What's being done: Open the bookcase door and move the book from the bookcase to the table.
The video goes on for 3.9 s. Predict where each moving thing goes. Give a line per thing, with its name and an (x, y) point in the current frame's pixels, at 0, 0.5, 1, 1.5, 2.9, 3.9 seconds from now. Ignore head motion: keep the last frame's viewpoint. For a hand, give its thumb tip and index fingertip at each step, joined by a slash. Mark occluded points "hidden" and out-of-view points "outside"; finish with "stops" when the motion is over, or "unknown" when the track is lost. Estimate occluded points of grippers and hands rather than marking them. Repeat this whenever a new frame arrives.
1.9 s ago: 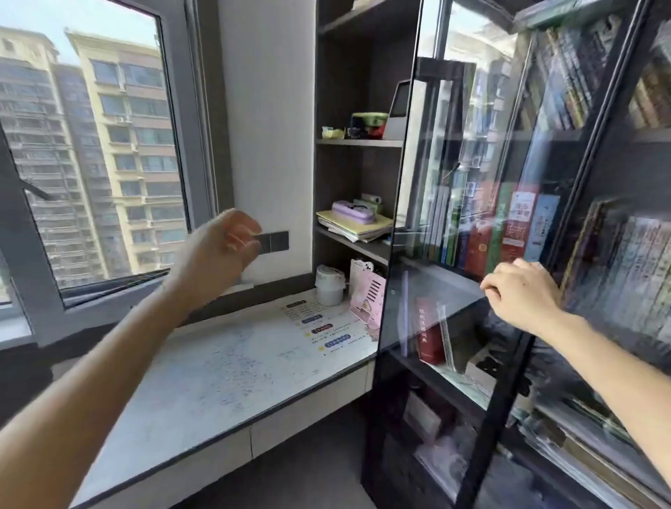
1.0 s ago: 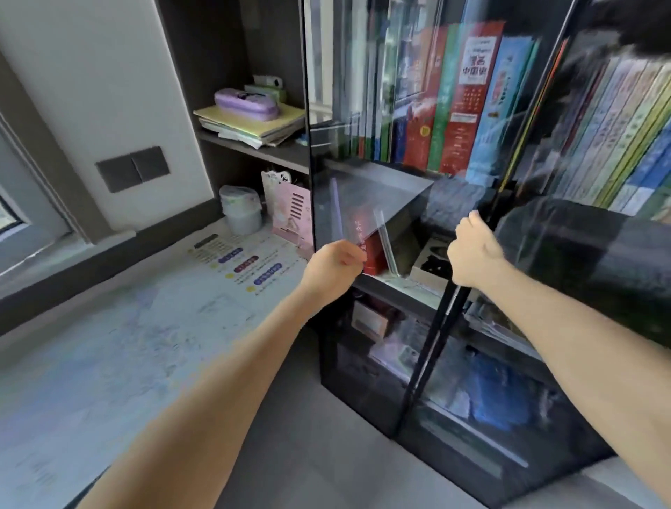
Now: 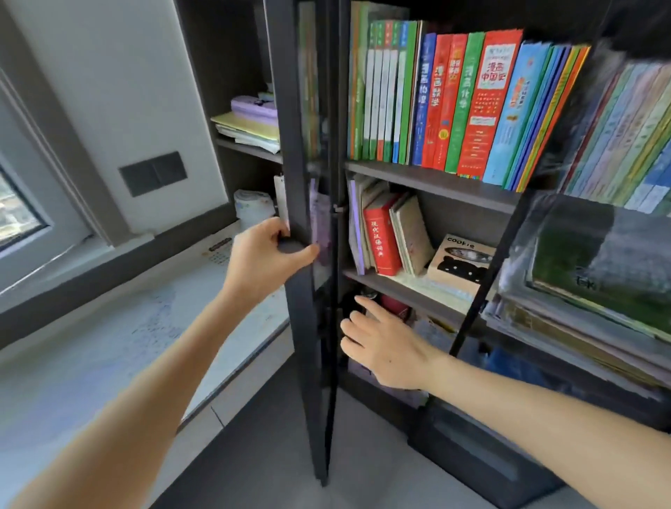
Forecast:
black-framed glass bookcase door: (312, 226) (253, 220) (290, 200) stops
black-framed glass bookcase door: (582, 283) (582, 283) (577, 259) (638, 279) outside hidden
left hand: (319, 243)/(293, 249) (196, 230)/(172, 215) (351, 230)/(358, 223) (482, 257)/(478, 254) outside outside
right hand: (374, 350)/(360, 338) (371, 314)/(363, 309) (483, 279)/(484, 260) (478, 330)/(483, 320) outside outside

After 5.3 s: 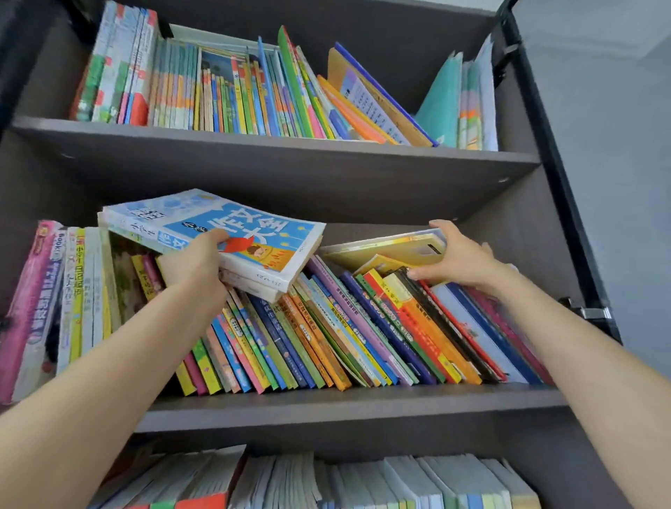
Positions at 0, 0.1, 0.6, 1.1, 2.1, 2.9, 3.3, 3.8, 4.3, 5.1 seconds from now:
bunch of thick books with blue-and-white cover: (215, 239) (218, 232) (255, 226) (269, 229) (269, 228) hidden hidden hidden hidden hidden
bunch of yellow and orange books: (388, 252) (386, 252) (399, 258) (397, 250) (521, 131) hidden hidden hidden hidden hidden
left hand: (231, 230)/(209, 244) (234, 220)/(203, 234) (265, 209)/(225, 228) (278, 215)/(239, 235) (267, 209)/(230, 198) unknown
right hand: (404, 270)/(428, 223) (403, 274)/(409, 226) (420, 280)/(419, 252) (412, 274)/(425, 259) (515, 104)/(540, 121) unknown

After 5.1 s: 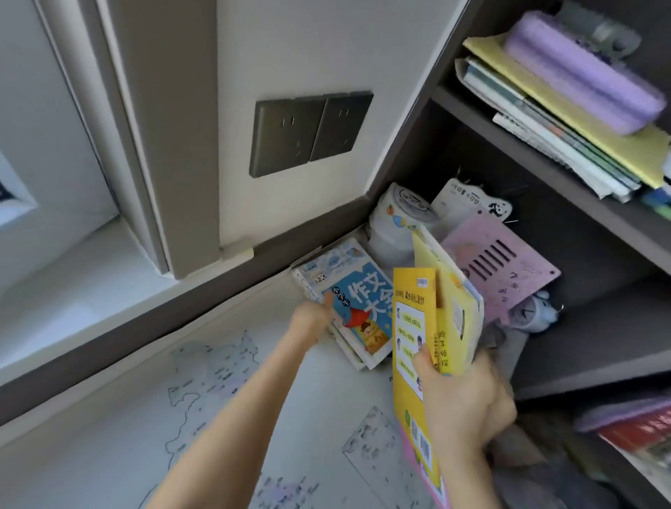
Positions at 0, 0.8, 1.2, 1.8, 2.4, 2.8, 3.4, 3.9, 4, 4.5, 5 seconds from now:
bunch of yellow and orange books: (432, 341) (317, 413) (327, 425) (313, 415) (301, 416) (307, 344) (372, 308) (350, 301) (348, 300) (360, 334) (360, 334)
left hand: (330, 287)/(325, 313) (261, 392)/(257, 392) (211, 377)/(194, 365) outside (293, 427)/(265, 397) (280, 414)/(273, 354) (352, 304)/(335, 292) (344, 288)/(325, 319) (338, 291)/(316, 316) (550, 475)/(491, 487) unknown
right hand: (414, 356)/(450, 368) (323, 382)/(350, 374) (351, 402)/(353, 409) (339, 385)/(347, 398) (315, 426)/(337, 403) (343, 392)/(356, 353) (391, 300)/(398, 271) (378, 295)/(403, 263) (386, 293)/(401, 278) outside unknown

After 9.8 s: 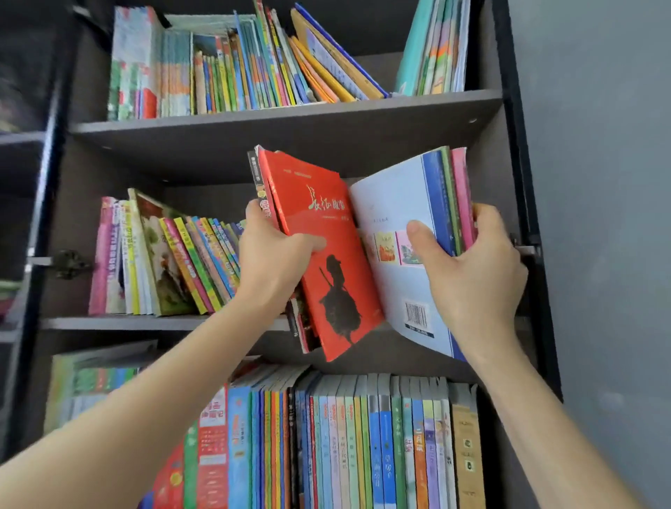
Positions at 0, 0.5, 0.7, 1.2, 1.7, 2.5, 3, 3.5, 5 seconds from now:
bunch of books with red soldier cover: (320, 252) hidden hidden hidden hidden hidden hidden outside hidden
bunch of books with pale blue back and olive front: (414, 252) outside hidden hidden hidden outside outside outside hidden
right hand: (413, 219)/(445, 217) outside unknown

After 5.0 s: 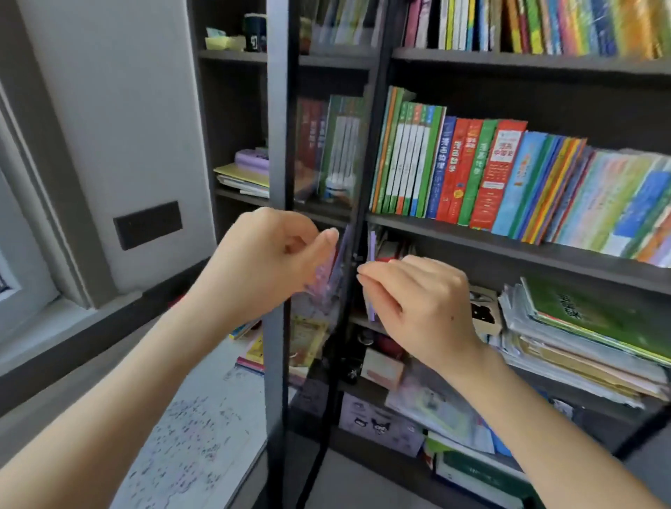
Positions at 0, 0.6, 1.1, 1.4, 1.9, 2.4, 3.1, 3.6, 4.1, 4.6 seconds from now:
left hand: (335, 229)/(319, 267) (629, 121)/(607, 145) outside outside outside outside outside outside outside outside
right hand: (365, 264)/(365, 272) outside outside outside outside outside outside outside outside outside

